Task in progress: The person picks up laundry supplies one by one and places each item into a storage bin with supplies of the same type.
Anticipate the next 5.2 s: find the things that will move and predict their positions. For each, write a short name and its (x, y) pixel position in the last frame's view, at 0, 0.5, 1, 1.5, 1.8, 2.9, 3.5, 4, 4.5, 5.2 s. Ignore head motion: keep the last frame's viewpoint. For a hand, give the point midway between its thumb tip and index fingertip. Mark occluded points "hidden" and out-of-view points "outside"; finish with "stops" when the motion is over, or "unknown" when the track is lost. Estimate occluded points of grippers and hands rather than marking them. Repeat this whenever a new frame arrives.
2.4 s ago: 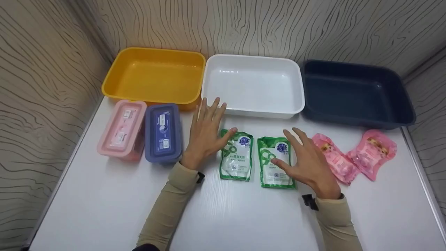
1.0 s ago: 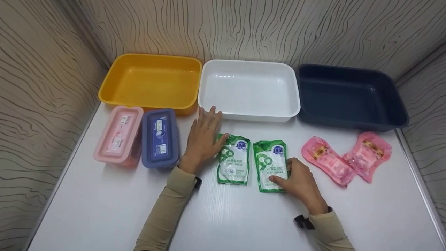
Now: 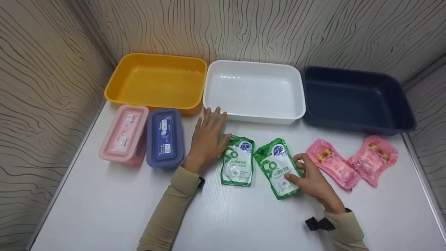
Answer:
green and white detergent pouch: (277, 168) (278, 160) (277, 153) (282, 140) (288, 133) (291, 105) (287, 97) (284, 95) (280, 97) (277, 97)
right hand: (293, 175) (294, 165) (294, 158) (299, 149) (305, 141) (308, 115) (304, 104) (300, 100) (295, 102) (291, 100)

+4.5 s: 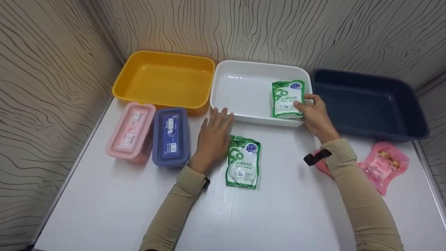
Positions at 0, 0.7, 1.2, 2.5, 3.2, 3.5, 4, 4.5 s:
green and white detergent pouch: (288, 99) (285, 99) (285, 99) (285, 102) (285, 103) (285, 104) (284, 107) (284, 107)
right hand: (303, 105) (299, 103) (297, 103) (293, 107) (294, 105) (291, 104) (288, 104) (280, 109)

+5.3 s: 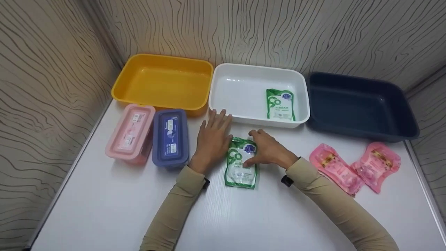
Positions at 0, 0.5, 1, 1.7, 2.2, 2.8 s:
green and white detergent pouch: (241, 163) (241, 163) (247, 160) (260, 139) (264, 108) (260, 97)
right hand: (251, 155) (252, 154) (256, 153) (266, 130) (271, 104) (269, 96)

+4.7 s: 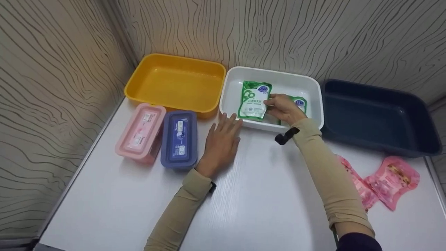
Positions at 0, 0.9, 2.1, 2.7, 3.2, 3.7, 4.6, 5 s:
right hand: (271, 105) (266, 109) (279, 109) (308, 125) (352, 142) (375, 161) (359, 188) (359, 192)

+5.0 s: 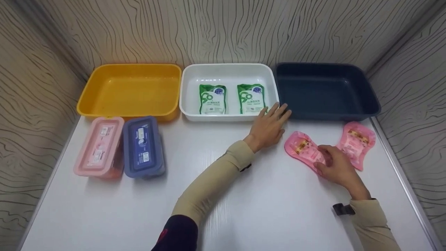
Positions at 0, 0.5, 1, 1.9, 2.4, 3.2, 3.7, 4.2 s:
pink detergent pouch: (309, 153) (313, 161) (316, 155) (326, 119) (323, 108) (317, 94) (313, 90) (308, 90)
right hand: (321, 161) (326, 165) (331, 158) (340, 125) (338, 116) (330, 101) (326, 95) (321, 95)

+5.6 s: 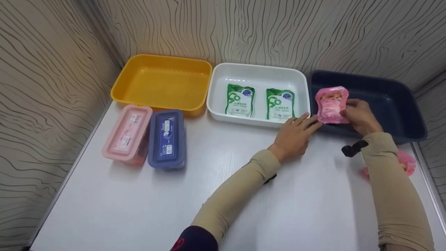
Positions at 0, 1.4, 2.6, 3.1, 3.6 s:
pink detergent pouch: (397, 165) (397, 165) (397, 165) (383, 175) (387, 176)
right hand: (349, 114) (359, 113) (392, 139) (404, 164) (403, 176)

